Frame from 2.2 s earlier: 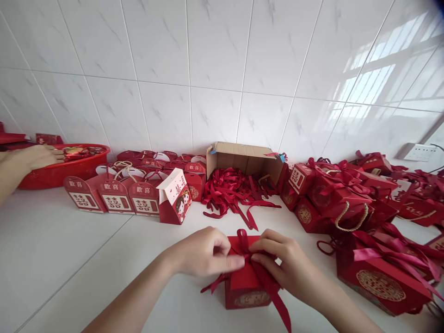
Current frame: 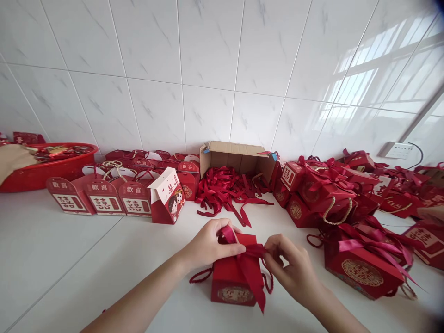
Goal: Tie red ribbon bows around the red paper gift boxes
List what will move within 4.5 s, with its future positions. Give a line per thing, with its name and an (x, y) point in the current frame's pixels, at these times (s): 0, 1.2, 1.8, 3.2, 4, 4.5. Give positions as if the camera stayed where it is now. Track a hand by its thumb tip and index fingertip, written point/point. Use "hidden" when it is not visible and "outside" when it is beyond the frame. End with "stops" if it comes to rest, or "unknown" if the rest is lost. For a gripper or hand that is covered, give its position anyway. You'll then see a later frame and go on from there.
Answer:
red gift box with gold emblem and bow: (236, 275) (331, 144) (318, 155) stops
cartoon couple gift box: (167, 197) (167, 197) (167, 197) (167, 197) (168, 197) (207, 219)
left hand: (248, 246)/(233, 245) (214, 212)/(214, 213) (217, 214)/(215, 214) (211, 216)/(214, 210) (160, 186)/(137, 179) (197, 195)/(180, 181)
right hand: (268, 254)/(269, 256) (327, 151)/(358, 140) (271, 199)/(274, 181) (252, 214)/(250, 214) (259, 216)/(260, 215) (258, 212)/(259, 203)

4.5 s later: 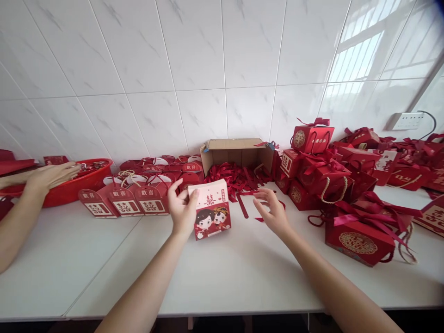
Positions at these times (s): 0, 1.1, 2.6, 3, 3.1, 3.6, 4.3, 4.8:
cartoon couple gift box: (211, 210) (243, 226) (227, 228) (227, 223) (227, 221) (232, 212) (222, 190) (222, 190)
dark red handle strap: hidden hidden (256, 168) (256, 168) (256, 162) (245, 153) (224, 210) (231, 192)
left hand: (198, 191)/(183, 180) (232, 213)/(232, 213) (211, 217)/(202, 224) unknown
right hand: (255, 199)/(257, 191) (257, 203)/(256, 208) (250, 182)/(252, 180) (254, 173)/(255, 172) (253, 163)/(253, 163) (252, 154)/(250, 156) (250, 194)/(235, 195) (244, 191)/(226, 190)

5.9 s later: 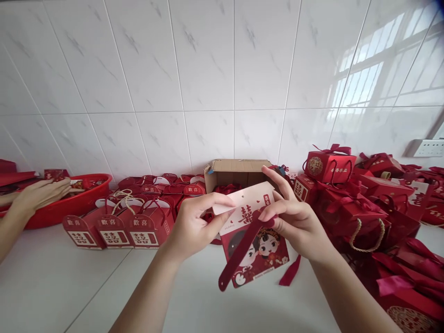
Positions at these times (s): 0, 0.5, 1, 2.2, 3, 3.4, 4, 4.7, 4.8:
cartoon couple gift box: (253, 235) (252, 236) (247, 231) (260, 193) (249, 232) (258, 225) (267, 233) (281, 223) (282, 223)
dark red handle strap: (241, 249) (240, 242) (231, 229) (231, 241) (250, 226) (252, 223) (248, 237) (263, 208) (257, 207)
left hand: (231, 212)/(234, 208) (239, 209)/(236, 208) (231, 200)/(221, 199) (236, 205)/(236, 218) (228, 213)/(238, 210) (232, 222)/(249, 216) (251, 235)/(253, 205) (243, 230)/(243, 238) (232, 221)/(234, 229)
right hand: (265, 218)/(260, 223) (264, 210)/(258, 212) (263, 213)/(255, 209) (244, 244)/(222, 246) (271, 223)/(254, 221) (271, 222)/(255, 220) (273, 219)/(294, 197) (286, 203)/(310, 188) (285, 205)/(307, 189)

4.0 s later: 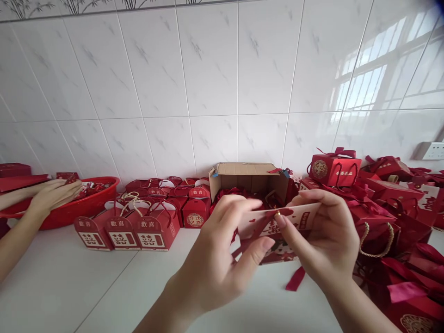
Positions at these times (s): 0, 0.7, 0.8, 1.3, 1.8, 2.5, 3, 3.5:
cartoon couple gift box: (276, 233) (288, 224) (288, 223) (269, 242) (269, 237) (263, 230) (269, 233) (276, 235)
dark red handle strap: (255, 238) (270, 210) (264, 209) (239, 261) (240, 248) (255, 267) (274, 269) (282, 299)
left hand: (259, 235)/(260, 206) (250, 231)/(250, 239) (240, 222)/(242, 230) (237, 218)/(237, 217) (255, 231)/(267, 232) (256, 257)/(273, 247) (257, 248)/(275, 250) (266, 261)/(288, 283)
right hand: (281, 220)/(301, 199) (293, 205)/(316, 190) (292, 207)/(314, 191) (270, 251)/(277, 245) (270, 255)/(280, 252) (277, 251)/(285, 251) (286, 244)/(300, 257) (290, 265)/(280, 249)

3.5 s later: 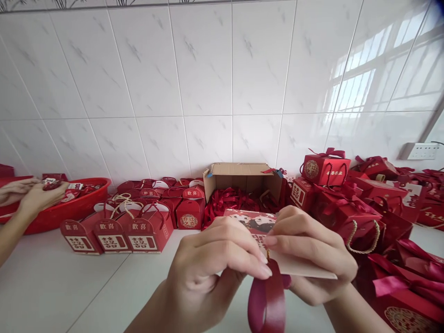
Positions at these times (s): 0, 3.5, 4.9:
cartoon couple gift box: (264, 236) hidden (428, 242)
red satin ribbon: (287, 277) (287, 277) (291, 267)
left hand: (254, 262)/(273, 284) (190, 206)/(186, 206) unknown
right hand: (278, 266)/(267, 251) outside (291, 274)/(278, 256)

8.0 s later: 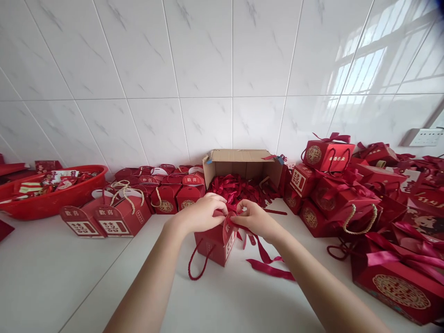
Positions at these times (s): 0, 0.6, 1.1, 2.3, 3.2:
red double-happiness box with cord handles: (216, 239) (216, 236) (215, 236) (240, 254) (240, 251)
red satin ribbon: (262, 254) (249, 234) (242, 218) (270, 257) (261, 232)
left hand: (223, 218)/(226, 221) (223, 195)/(226, 194) (210, 213)/(205, 221) (224, 212)/(217, 220) unknown
right hand: (230, 218)/(239, 214) (231, 204)/(230, 211) (289, 181)/(283, 194) (237, 221)/(242, 229) (268, 231)/(261, 232)

